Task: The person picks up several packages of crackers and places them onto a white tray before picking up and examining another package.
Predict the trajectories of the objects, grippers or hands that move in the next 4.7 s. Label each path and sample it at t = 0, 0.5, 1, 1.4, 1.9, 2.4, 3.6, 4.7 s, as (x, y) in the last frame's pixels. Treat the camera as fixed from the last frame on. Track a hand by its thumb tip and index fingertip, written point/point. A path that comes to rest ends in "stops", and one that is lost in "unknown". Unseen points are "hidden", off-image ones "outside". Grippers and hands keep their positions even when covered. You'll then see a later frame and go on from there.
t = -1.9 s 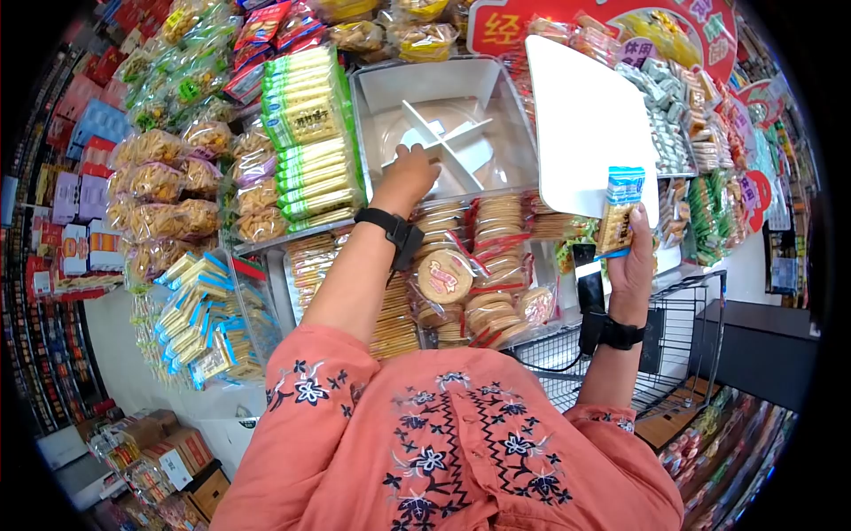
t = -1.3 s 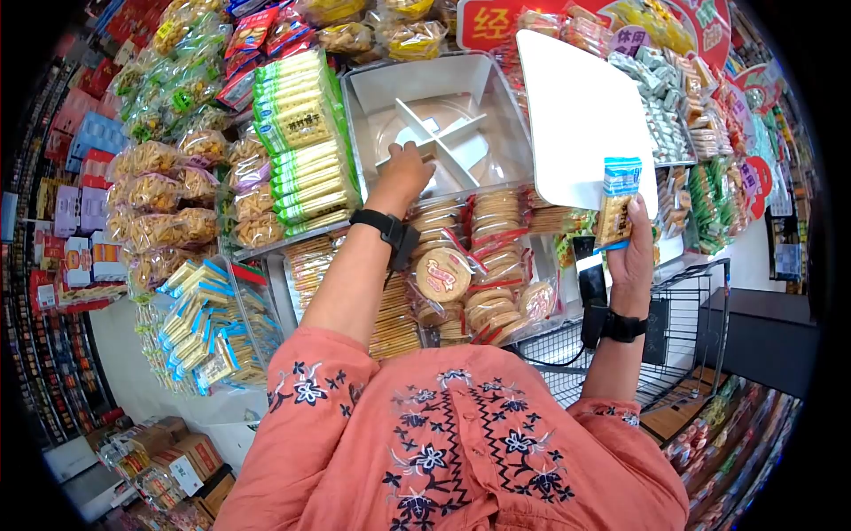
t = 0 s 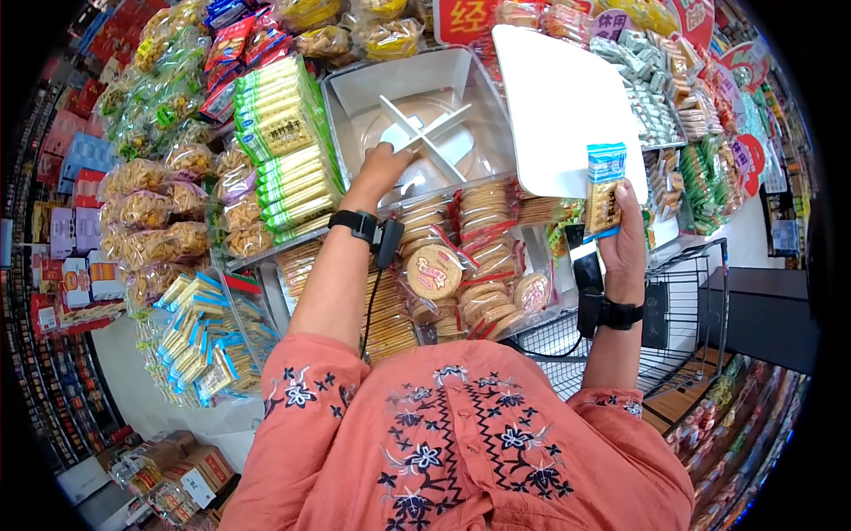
flat white tray: (569, 113) (569, 113) (560, 112) (557, 111) (554, 112) (556, 112) (541, 112) (543, 103)
blue soda cracker packet: (605, 191) (606, 192) (598, 188) (596, 185) (594, 185) (596, 187) (586, 179) (588, 175)
left hand: (410, 150)/(391, 151) (409, 149)/(393, 146) (410, 150)/(394, 147) (411, 154)/(400, 151) (409, 153)/(395, 152) (434, 161)/(432, 150) (445, 167)/(449, 161) (428, 168)/(426, 153)
right hand: (623, 188)/(613, 177) (624, 189)/(612, 179) (618, 184)/(606, 174) (614, 182)/(602, 171) (611, 181)/(600, 171) (613, 183)/(603, 172) (602, 170)/(590, 158) (604, 171)/(592, 159)

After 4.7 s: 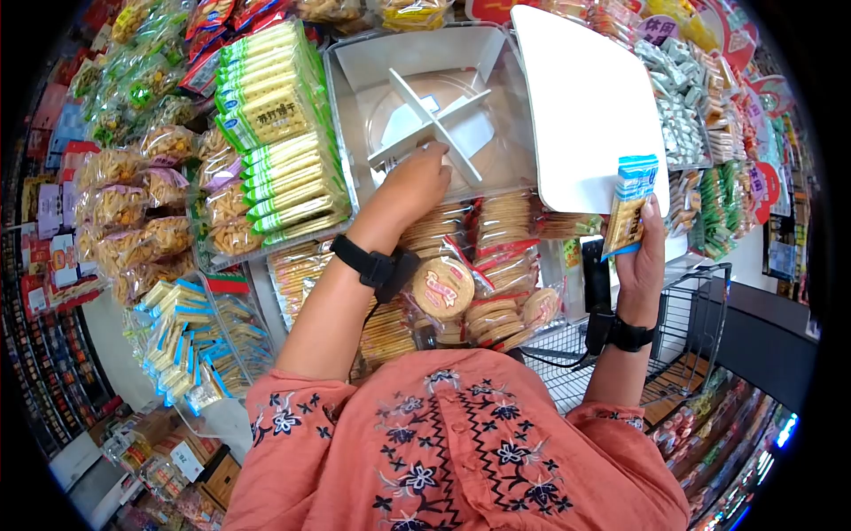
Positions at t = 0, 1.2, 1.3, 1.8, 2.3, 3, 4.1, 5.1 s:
flat white tray: (592, 113) (589, 121) (588, 121) (587, 121) (587, 121) (585, 123) (564, 116) (460, 124)
blue soda cracker packet: (629, 206) (626, 211) (624, 212) (624, 210) (623, 210) (622, 210) (608, 206) (495, 187)
left hand: (446, 167)/(445, 147) (465, 163)/(462, 150) (465, 162)/(463, 148) (468, 163)/(466, 147) (473, 163)/(470, 146) (473, 164)/(470, 147) (396, 106)/(402, 101) (377, 132)/(347, 102)
right hand: (647, 207)/(634, 188) (645, 210)/(637, 195) (646, 209)/(636, 194) (644, 208)/(634, 192) (642, 211)/(631, 194) (638, 210)/(628, 194) (630, 203)/(614, 186) (516, 173)/(502, 171)

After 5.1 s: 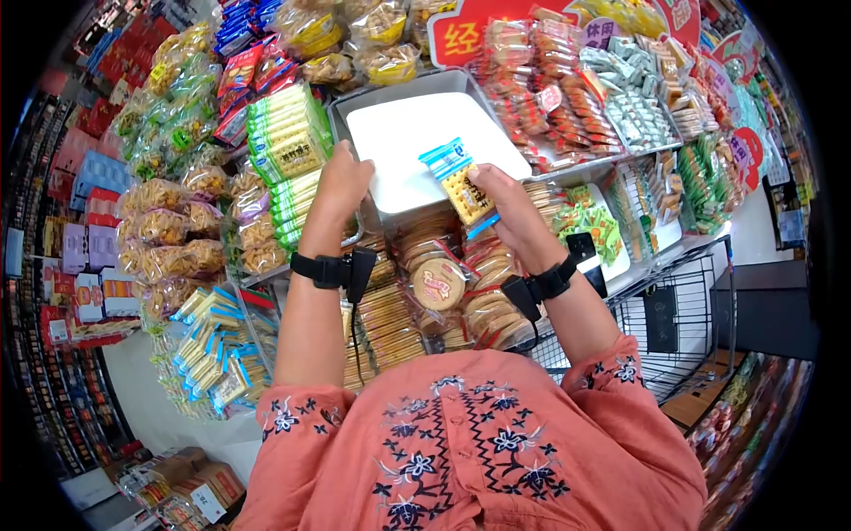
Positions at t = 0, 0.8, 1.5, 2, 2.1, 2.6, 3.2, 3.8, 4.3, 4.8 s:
blue soda cracker packet: (460, 187) (464, 184) (454, 181) (450, 182) (449, 182) (451, 185) (468, 194) (515, 156) (498, 98) (410, 100)
left hand: (370, 160)/(347, 143) (363, 169)/(362, 167) (418, 189)/(397, 158) (416, 197)/(405, 176) (416, 198)/(405, 177) (416, 201)/(406, 181) (413, 201)/(403, 182) (424, 188)/(424, 181) (430, 188)/(420, 181) (416, 236)/(408, 214)
right hand: (473, 172)/(464, 174) (476, 170)/(469, 174) (465, 166)/(459, 171) (459, 167)/(455, 172) (460, 166)/(455, 172) (461, 169)/(457, 176) (474, 177)/(470, 184) (531, 146)/(522, 143) (514, 94)/(503, 89) (420, 91)/(414, 85)

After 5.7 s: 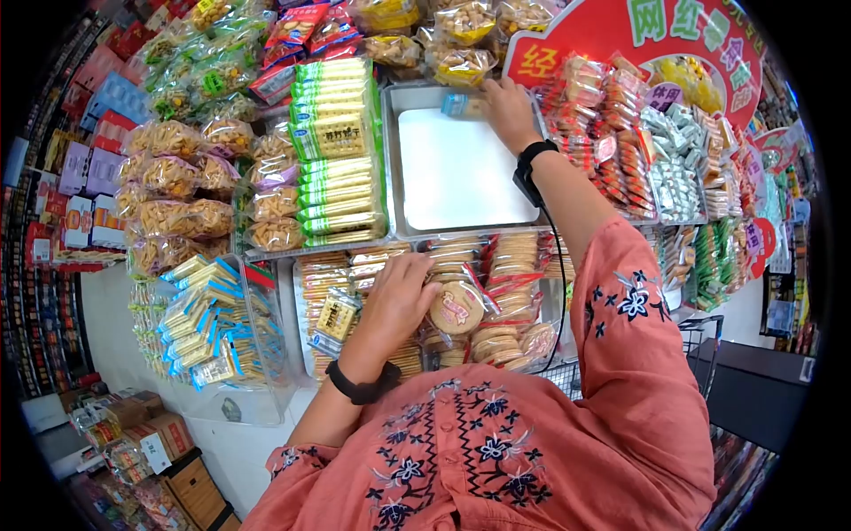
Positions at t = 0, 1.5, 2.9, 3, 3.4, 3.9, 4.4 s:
blue soda cracker packet: hidden hidden (167, 317) (166, 336) (212, 338) (235, 340) (249, 339)
left hand: (435, 286)/(430, 261) (218, 384)/(214, 375) (150, 379)/(138, 360) (146, 377)/(137, 353) (177, 352)/(173, 323) (194, 344)/(192, 315) (203, 343)/(203, 314)
right hand: (486, 102)/(484, 88) (292, 317)/(293, 310) (187, 300)/(192, 297) (194, 299)/(198, 296) (236, 313)/(239, 304) (265, 324)/(272, 319) (283, 322)/(288, 315)

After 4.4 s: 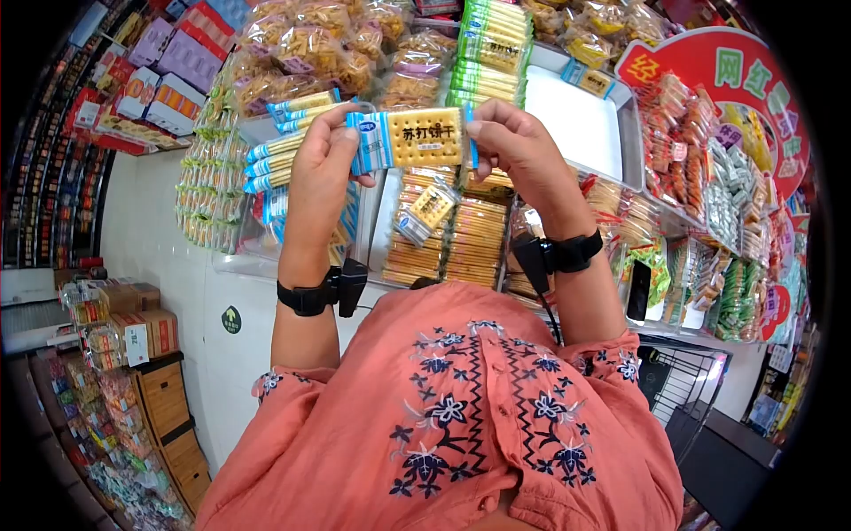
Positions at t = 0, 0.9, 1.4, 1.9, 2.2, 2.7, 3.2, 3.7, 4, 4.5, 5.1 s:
blue soda cracker packet: (414, 138) (443, 143) (453, 142) (472, 157) (503, 152) (587, 112) (601, 72) (585, 82) stops
left hand: (352, 128)/(360, 108) (391, 127)/(398, 112) (405, 125)/(412, 111) (434, 130)/(438, 117) (481, 125)/(483, 108) (494, 165)/(489, 148) (509, 172)/(506, 158) (495, 172)/(490, 159) (496, 172)/(491, 159) (496, 183)/(492, 170) (467, 196)/(462, 174)
right hand: (473, 124)/(470, 127) (502, 126)/(492, 118) (514, 125)/(502, 119) (515, 150)/(512, 146) (530, 151)/(522, 138) (601, 116)/(601, 109) (630, 76)/(626, 72) (605, 86)/(600, 78) (605, 86)/(599, 77) (617, 87)/(615, 80) (550, 109)/(542, 103)

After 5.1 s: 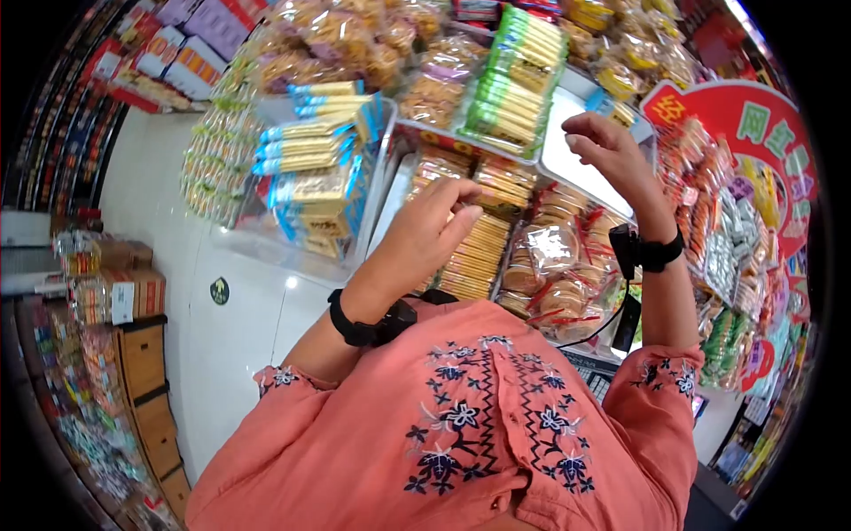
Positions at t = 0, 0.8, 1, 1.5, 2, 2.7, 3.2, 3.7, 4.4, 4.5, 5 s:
blue soda cracker packet: (303, 162) (303, 162) (302, 162) (307, 165) (320, 152) (399, 134) (450, 133) (540, 126) (597, 182) stops
left hand: (477, 213)/(475, 190) (261, 185)/(252, 165) (267, 183)/(256, 163) (270, 184)/(257, 170) (270, 168)/(267, 160) (313, 160)/(308, 143) (384, 161)/(378, 141) (440, 178)/(437, 156) (470, 197)/(467, 181) (472, 199)/(468, 183) (466, 204)/(461, 186)
right hand: (572, 139)/(565, 130) (349, 173)/(345, 152) (348, 173)/(345, 153) (345, 173)/(345, 148) (351, 169)/(342, 141) (422, 140)/(422, 142) (482, 138)/(476, 140) (574, 136)/(564, 132) (617, 188)/(616, 184) stops

